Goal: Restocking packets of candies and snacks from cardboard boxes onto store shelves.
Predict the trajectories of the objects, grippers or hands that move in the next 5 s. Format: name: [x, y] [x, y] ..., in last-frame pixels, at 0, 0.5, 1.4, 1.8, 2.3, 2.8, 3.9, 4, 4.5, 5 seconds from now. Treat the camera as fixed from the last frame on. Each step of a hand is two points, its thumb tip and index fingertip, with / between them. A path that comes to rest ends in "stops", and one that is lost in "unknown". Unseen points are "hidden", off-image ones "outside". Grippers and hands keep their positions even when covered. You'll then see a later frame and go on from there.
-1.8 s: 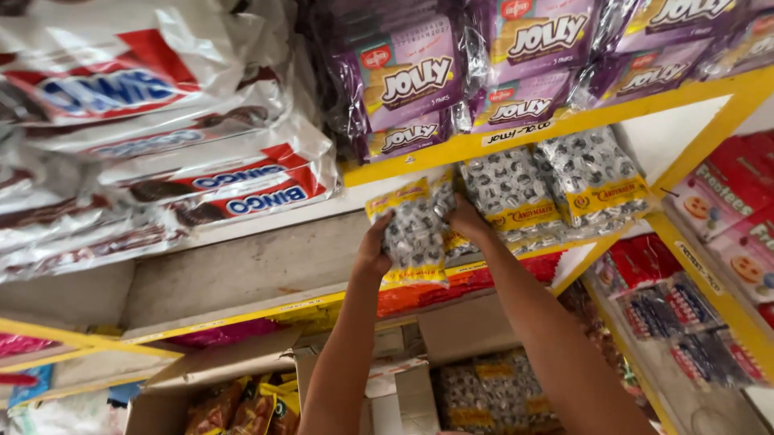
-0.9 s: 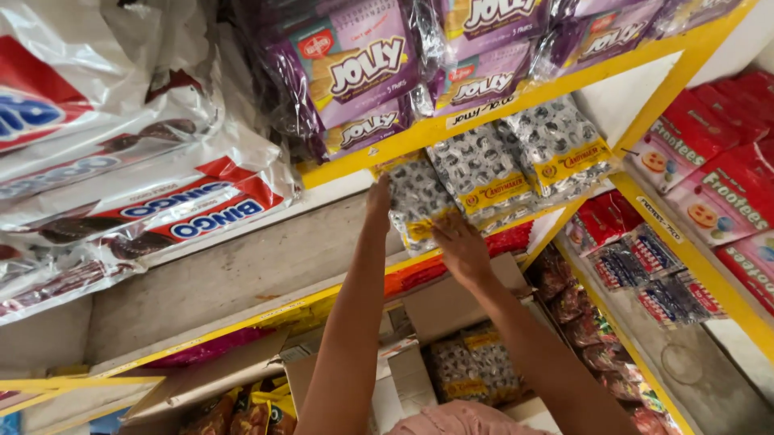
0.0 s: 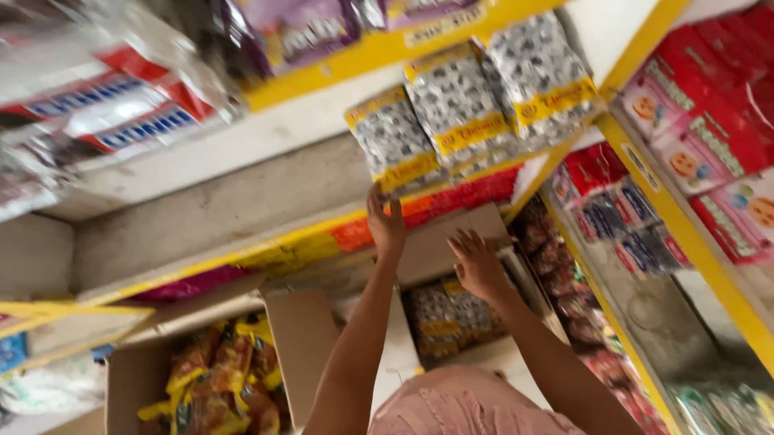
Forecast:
silver candy bag with yellow ends: [431, 317] [431, 317] [431, 317] [443, 327] [449, 335] [450, 325] [447, 283] [441, 270] [396, 149] [403, 107]
silver candy bag with yellow ends: [463, 309] [463, 309] [463, 309] [478, 317] [485, 322] [513, 321] [550, 264] [541, 256] [483, 133] [469, 72]
left hand: [395, 195]/[376, 182] [441, 338]/[439, 338] [448, 328]/[444, 329] [443, 332]/[429, 331] [456, 337]/[444, 342] [452, 342]/[439, 321] [447, 309]/[447, 279] [440, 296]/[441, 266] [384, 163]/[396, 147] [395, 107]/[380, 101]
right hand: [457, 261]/[452, 236] [535, 361]/[532, 354] [507, 330]/[509, 326] [481, 304]/[476, 286] [486, 321]/[483, 309] [521, 326]/[521, 317] [586, 291]/[573, 251] [576, 283]/[564, 243] [509, 158]/[508, 131] [490, 69]/[485, 67]

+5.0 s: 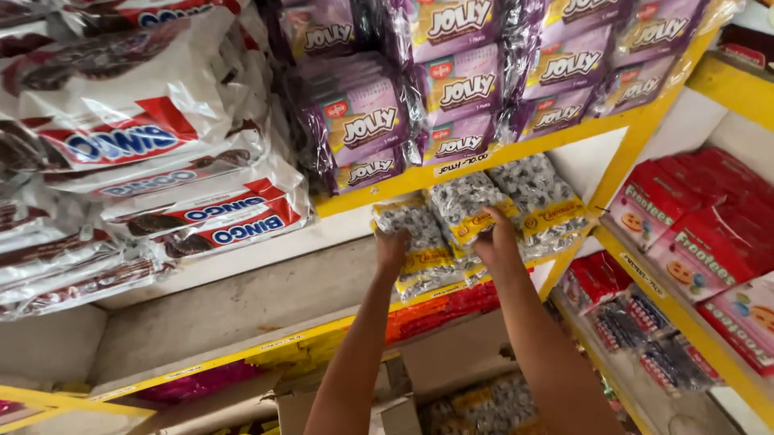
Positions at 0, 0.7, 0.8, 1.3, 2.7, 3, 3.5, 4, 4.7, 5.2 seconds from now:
silver candy bag with yellow ends: [414, 234] [403, 233] [402, 233] [441, 267] stops
silver candy bag with yellow ends: [469, 208] [464, 209] [463, 209] [521, 251] stops
silver candy bag with yellow ends: hidden hidden hidden outside outside outside outside outside outside [546, 430]
left hand: [407, 235]/[393, 229] [423, 253]/[388, 240] [424, 253]/[389, 240] [405, 308]/[393, 288] outside outside outside outside outside outside
right hand: [487, 206]/[482, 204] [483, 238]/[486, 236] [485, 238]/[488, 235] [490, 282]/[489, 279] outside outside outside outside/[481, 418] outside outside/[556, 425]

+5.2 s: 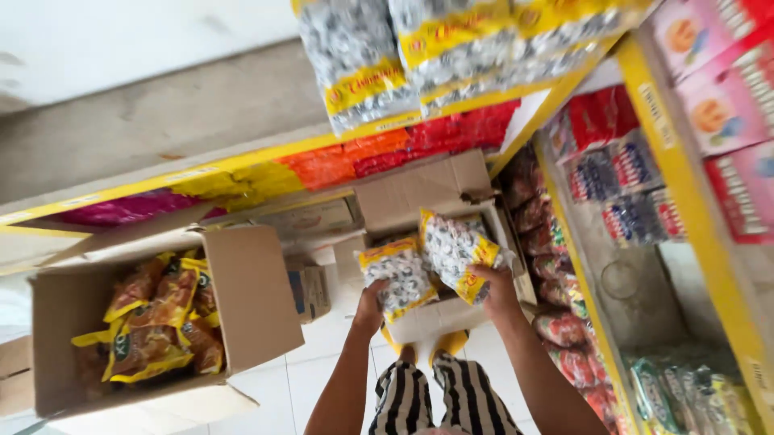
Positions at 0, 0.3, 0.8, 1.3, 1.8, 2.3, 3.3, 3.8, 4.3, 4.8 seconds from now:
silver candy bag with yellow ends: [398, 275] [396, 275] [389, 280] [373, 289] [336, 202] [281, 25] [272, 4] [313, 62] stops
silver candy bag with yellow ends: [461, 254] [455, 239] [464, 279] [465, 286] [464, 202] [390, 9] outside outside outside outside
left hand: [386, 281]/[395, 275] [383, 268]/[398, 253] [391, 284]/[408, 269] [369, 280]/[386, 260] [323, 191]/[346, 175] outside outside outside [269, 15]/outside [264, 49]/[271, 32]
right hand: [472, 269]/[475, 248] [491, 278]/[485, 243] [512, 295]/[483, 266] [500, 292]/[485, 252] [492, 220]/[490, 159] [421, 9]/outside outside [344, 83]/[339, 13] [350, 114]/[349, 44] [398, 163]/[400, 115]

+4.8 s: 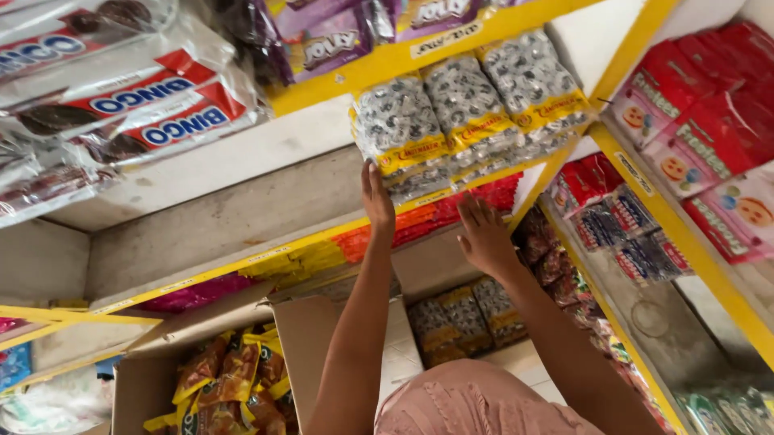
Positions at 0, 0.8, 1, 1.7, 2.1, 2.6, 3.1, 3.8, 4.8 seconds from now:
silver candy bag with yellow ends: [498, 307] [498, 307] [498, 307] [498, 307] [498, 307] [515, 315] [508, 312] [467, 342] [465, 338]
left hand: [370, 168]/[369, 159] [464, 342]/[463, 345] [465, 366]/[467, 368] [458, 349]/[461, 354] [456, 353]/[447, 351] [500, 337]/[488, 333] [502, 322]/[499, 331] [461, 353]/[453, 346] [471, 350]/[462, 341]
right hand: [460, 236]/[460, 202] [545, 359]/[544, 352] [541, 372]/[537, 366] [541, 333]/[543, 331] [532, 321]/[545, 309] [525, 319]/[536, 314] [527, 311]/[514, 319] [514, 326]/[515, 321] [511, 337]/[509, 323]

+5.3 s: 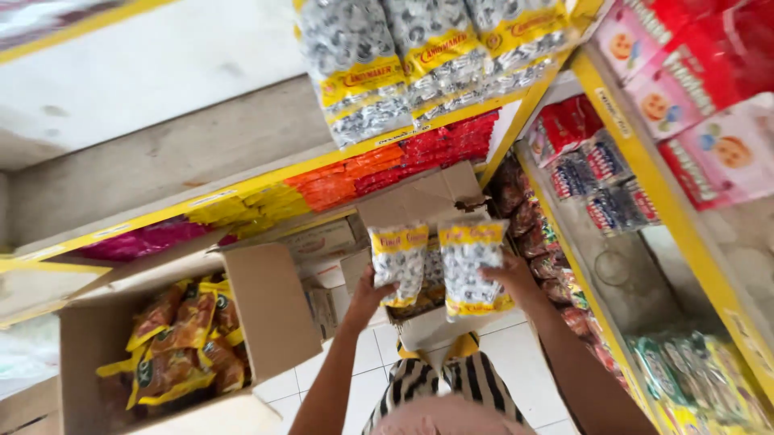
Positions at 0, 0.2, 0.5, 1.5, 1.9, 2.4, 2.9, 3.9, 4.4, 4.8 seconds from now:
silver candy bag with yellow ends: [399, 263] [392, 263] [383, 288] [337, 19] [335, 25] [341, 40] stops
silver candy bag with yellow ends: [474, 268] [473, 261] [457, 288] outside outside outside [430, 21] stops
left hand: [398, 285]/[392, 263] [387, 289]/[380, 262] [378, 309]/[379, 282] [313, 2]/outside [324, 13]/[277, 15] [332, 57]/[303, 40] [348, 63]/[303, 48] [371, 249]/[370, 256] [381, 306]/[383, 314] [402, 329]/[404, 328]
right hand: [483, 272]/[481, 257] [505, 268]/[494, 243] [464, 293]/[458, 275] outside outside [409, 39]/outside [424, 75]/[436, 19] [445, 272]/[446, 263] [474, 307]/[471, 290] [476, 323]/[477, 314]

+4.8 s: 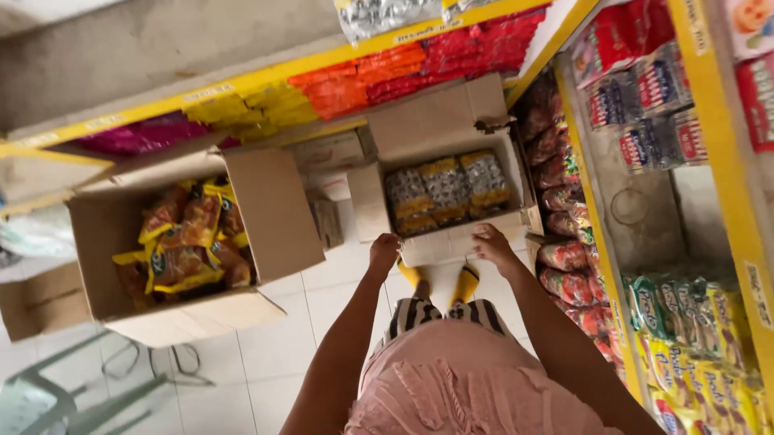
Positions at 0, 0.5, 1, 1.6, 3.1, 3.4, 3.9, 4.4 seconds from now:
silver candy bag with yellow ends: [409, 196] [409, 196] [409, 196] [413, 184] [460, 248] [453, 262] [345, 229] [347, 215]
silver candy bag with yellow ends: [446, 187] [446, 187] [446, 187] [445, 170] [491, 318] [504, 273] [426, 225] [383, 244]
left hand: [397, 239]/[399, 237] [402, 236]/[401, 232] [407, 220]/[408, 221] [407, 210]/[410, 210] [409, 225]/[396, 212] [434, 242]/[411, 215] [356, 207]/[356, 185] [378, 203]/[373, 176]
right hand: [471, 237]/[473, 229] [461, 224]/[462, 222] [447, 204]/[449, 201] [436, 209]/[447, 206] [480, 240]/[466, 218] [483, 230]/[468, 206] [465, 201]/[463, 164] [443, 194]/[440, 155]

